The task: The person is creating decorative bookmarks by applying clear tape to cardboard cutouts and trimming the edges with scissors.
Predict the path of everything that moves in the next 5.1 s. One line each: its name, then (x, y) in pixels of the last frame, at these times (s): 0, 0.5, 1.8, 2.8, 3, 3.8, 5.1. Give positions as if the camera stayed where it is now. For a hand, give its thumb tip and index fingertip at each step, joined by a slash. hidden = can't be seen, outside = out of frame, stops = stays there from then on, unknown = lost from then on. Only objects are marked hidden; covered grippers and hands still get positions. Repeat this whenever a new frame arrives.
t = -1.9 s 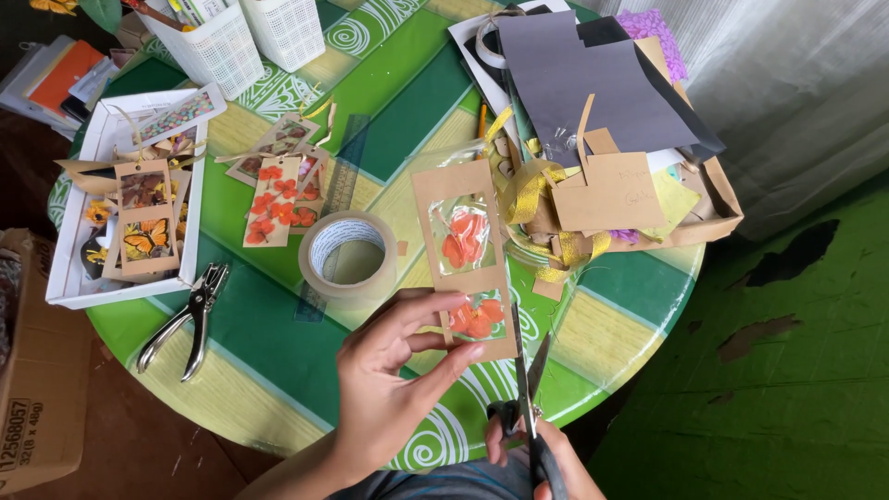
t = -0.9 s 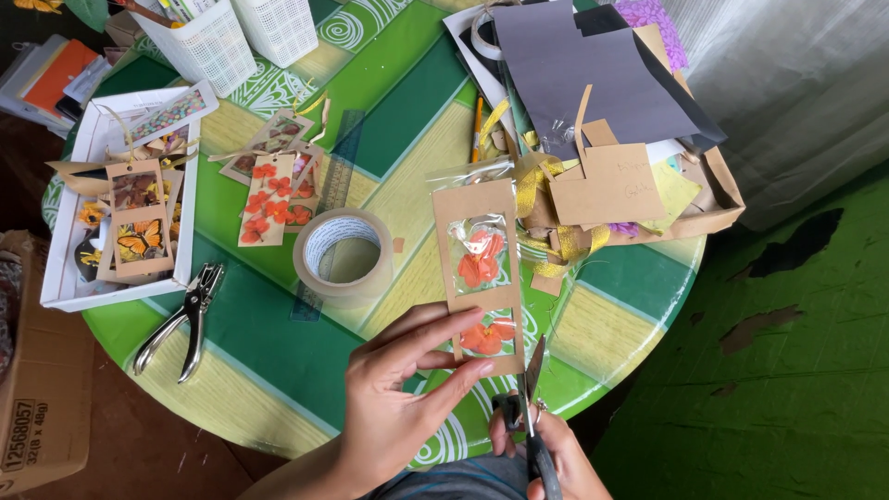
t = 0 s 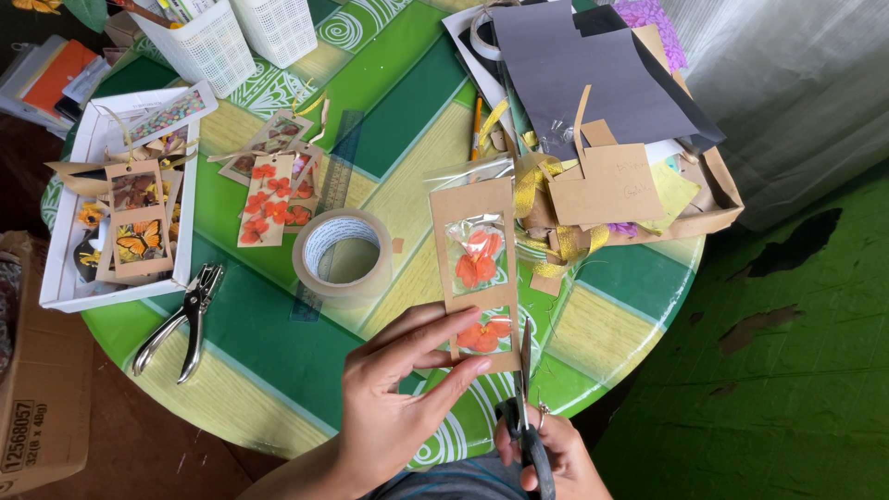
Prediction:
cardboard bookmark with two orange flower windows: (476, 278) (476, 279) (493, 295) (496, 306) (503, 323) (506, 332) (488, 315)
black-handled scissors: (522, 403) (520, 398) (532, 401) (537, 404) (539, 400) (540, 388) (531, 404)
left hand: (488, 360)/(479, 314) (486, 360)/(477, 314) (496, 377)/(490, 330) (472, 342)/(478, 300) (479, 348)/(486, 310) (484, 354)/(487, 319) (465, 341)/(470, 301)
right hand: (531, 479)/(503, 458) (521, 472)/(511, 461) (539, 468)/(510, 447) (542, 465)/(508, 448) (547, 457)/(501, 438) (535, 445)/(510, 437) (564, 462)/(503, 459)

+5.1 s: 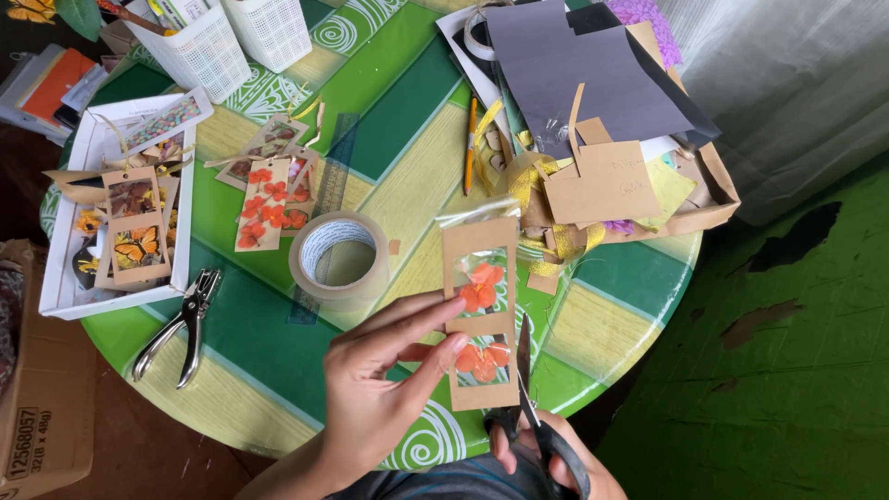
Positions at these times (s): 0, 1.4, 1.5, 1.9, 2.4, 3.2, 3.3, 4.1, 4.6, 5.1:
cardboard bookmark with two orange flower windows: (481, 314) (508, 347) (508, 347) (507, 355) (513, 363) (518, 365) (521, 370) (501, 359) (500, 356) (453, 335)
black-handled scissors: (526, 403) (540, 379) (539, 376) (547, 387) (548, 382) (551, 366) (557, 371) (535, 389) (533, 378) (544, 337)
left hand: (458, 341)/(462, 301) (482, 367)/(486, 331) (482, 368)/(487, 333) (486, 377)/(488, 339) (490, 383)/(492, 339) (493, 384)/(498, 348) (497, 391)/(497, 351) (478, 380)/(481, 331) (475, 377)/(479, 334) (437, 369)/(422, 307)
right hand: (559, 460)/(500, 458) (525, 434)/(520, 438) (525, 432)/(521, 440) (553, 455)/(534, 385) (543, 439)/(503, 378) (524, 423)/(505, 381) (533, 426)/(510, 373) (531, 445)/(520, 390) (524, 426)/(494, 387) (559, 393)/(513, 411)

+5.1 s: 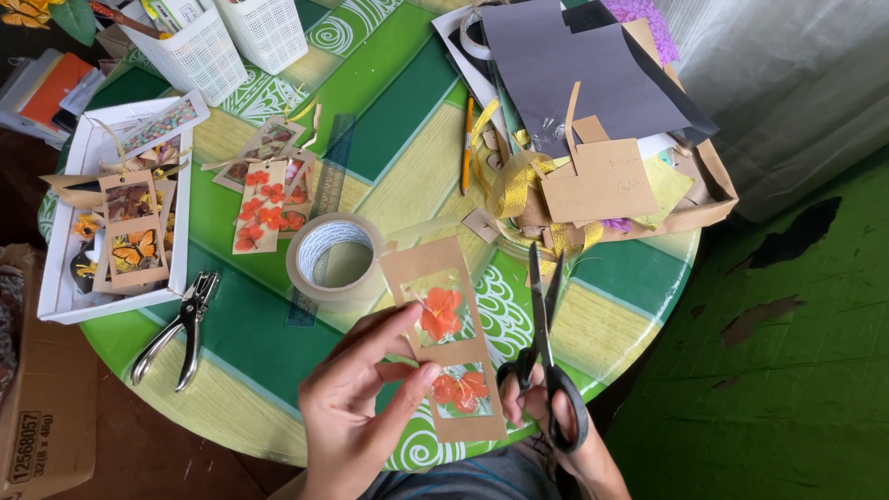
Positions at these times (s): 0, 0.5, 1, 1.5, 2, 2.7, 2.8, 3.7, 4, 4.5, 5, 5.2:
cardboard bookmark with two orange flower windows: (444, 340) (420, 324) stops
black-handled scissors: (542, 337) (513, 308) (500, 306) (558, 292) (557, 294) stops
left hand: (433, 372)/(417, 310) (402, 320)/(421, 291) (445, 308)/(470, 290) (416, 211)/(420, 200) (424, 230)/(453, 199) (452, 215)/(428, 229) (455, 201)/(419, 223) (436, 181)/(417, 217) (426, 207)/(420, 197) (431, 210)/(436, 218) (431, 209)/(428, 226) (426, 224)/(416, 234)
right hand: (557, 394)/(512, 412) (531, 355)/(560, 350) (523, 348)/(564, 333) (572, 345)/(602, 331) (569, 348)/(595, 332) (563, 350)/(589, 334) stops

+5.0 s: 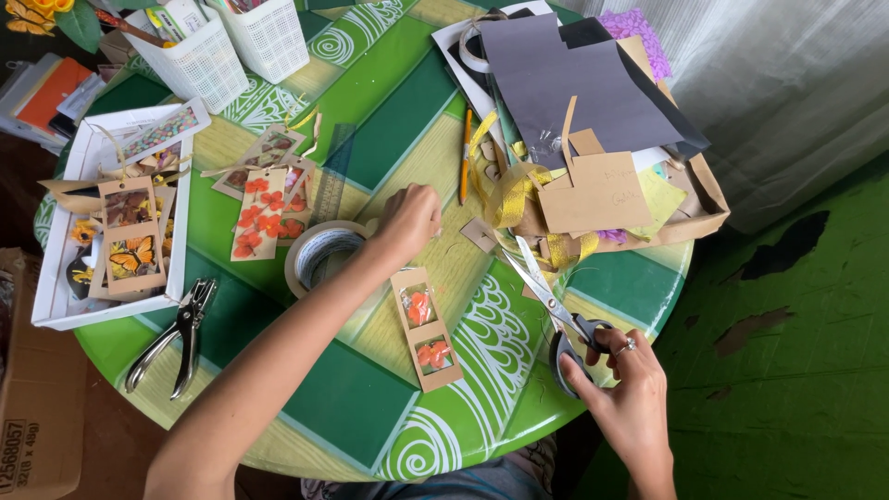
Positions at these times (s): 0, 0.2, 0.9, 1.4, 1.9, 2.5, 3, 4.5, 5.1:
cardboard bookmark with two orange flower windows: (425, 329) (425, 329) (426, 331) (462, 355) (496, 397) (501, 406) (498, 411) (469, 432) (514, 397)
black-handled scissors: (553, 306) (551, 306) (561, 310) (550, 380) (532, 439) (538, 431) (554, 414) (602, 321) (529, 428)
left hand: (431, 218)/(428, 235) (426, 233)/(416, 243) (414, 309)/(390, 258) (428, 327)/(397, 257) (450, 371)/(454, 315) (470, 424)/(470, 329) (467, 430)/(464, 333) (496, 369)/(482, 401) (494, 325)/(518, 297)
right hand: (567, 361)/(590, 349) (565, 362)/(587, 347) (572, 364)/(594, 351) (553, 429)/(539, 432) (541, 486)/(497, 456) (544, 474)/(523, 426) (570, 482)/(539, 431) (510, 350)/(523, 344) (524, 481)/(518, 418)

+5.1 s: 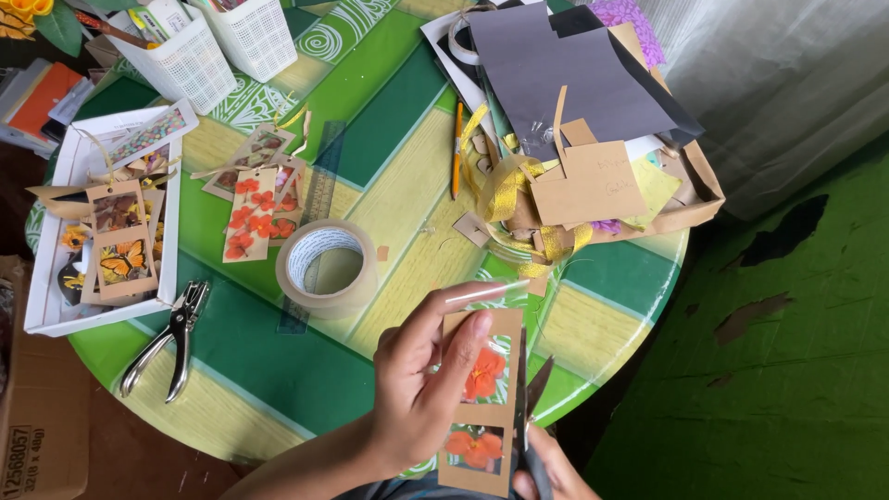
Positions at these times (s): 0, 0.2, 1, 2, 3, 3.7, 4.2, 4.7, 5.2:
cardboard bookmark with two orange flower windows: (481, 403) (486, 403) (489, 405) (489, 411) (496, 419) (498, 423) (491, 408) (467, 411) (469, 381)
black-handled scissors: (525, 424) (525, 421) (529, 403) (530, 404) (535, 385) (539, 374) (539, 373) (669, 325) (631, 314)
left hand: (480, 324)/(504, 295) (487, 332)/(501, 292) (513, 347)/(484, 315) (513, 353)/(478, 308) (525, 358)/(493, 311) (526, 360)/(493, 306) (523, 351)/(509, 299) (513, 377)/(496, 270) (515, 389)/(489, 269)
right hand: (520, 477)/(514, 414) (504, 475)/(502, 411) (493, 457)/(498, 400) (509, 470)/(510, 401) (506, 433)/(486, 375) (503, 423)/(481, 379) (538, 428)/(525, 371) (592, 370)/(589, 340) (533, 351)/(553, 341)

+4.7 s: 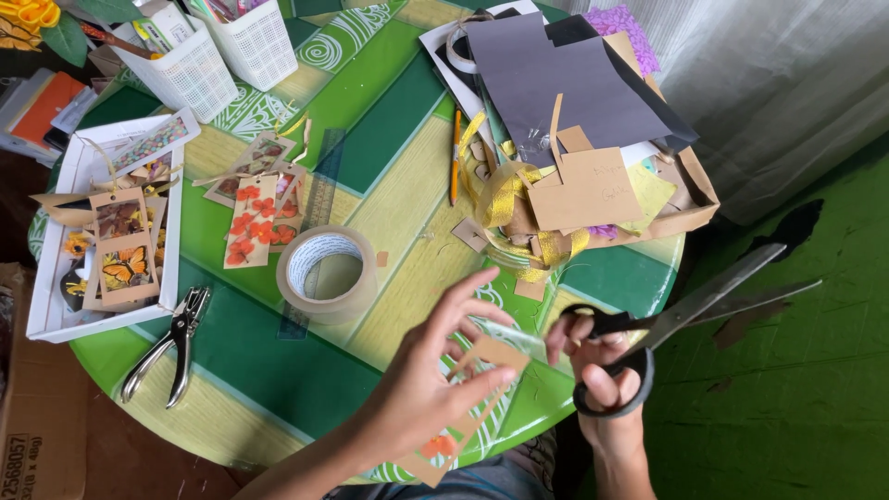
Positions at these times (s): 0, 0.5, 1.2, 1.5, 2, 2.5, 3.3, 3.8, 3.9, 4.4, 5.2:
cardboard bookmark with two orange flower windows: (464, 410) (466, 381) (440, 354) (421, 368) (422, 354) (371, 332) (399, 358) (399, 357) (399, 357) (399, 360) (413, 368)
black-handled scissors: (661, 324) (625, 313) (653, 360) (630, 377) (596, 303) (552, 403) (506, 403) (506, 403) (505, 401) (502, 396) (515, 397)
left hand: (509, 376)/(492, 271) (511, 388)/(485, 270) (511, 405)/(501, 361) (496, 376)/(490, 392) (489, 368)/(492, 374) (450, 342)/(448, 365) (484, 362)/(483, 377) (484, 358)/(481, 379) (483, 358)/(478, 379) (484, 361)/(478, 376) (496, 373)/(492, 386)
right hand: (586, 368)/(584, 339) (529, 351)/(549, 341) (540, 348)/(569, 342) (519, 359)/(549, 352) (529, 361)/(525, 347) (555, 473)/(505, 459) (505, 464)/(467, 428) (507, 463)/(472, 432) (505, 462)/(479, 448) (497, 453)/(490, 459) (511, 449)/(487, 436)

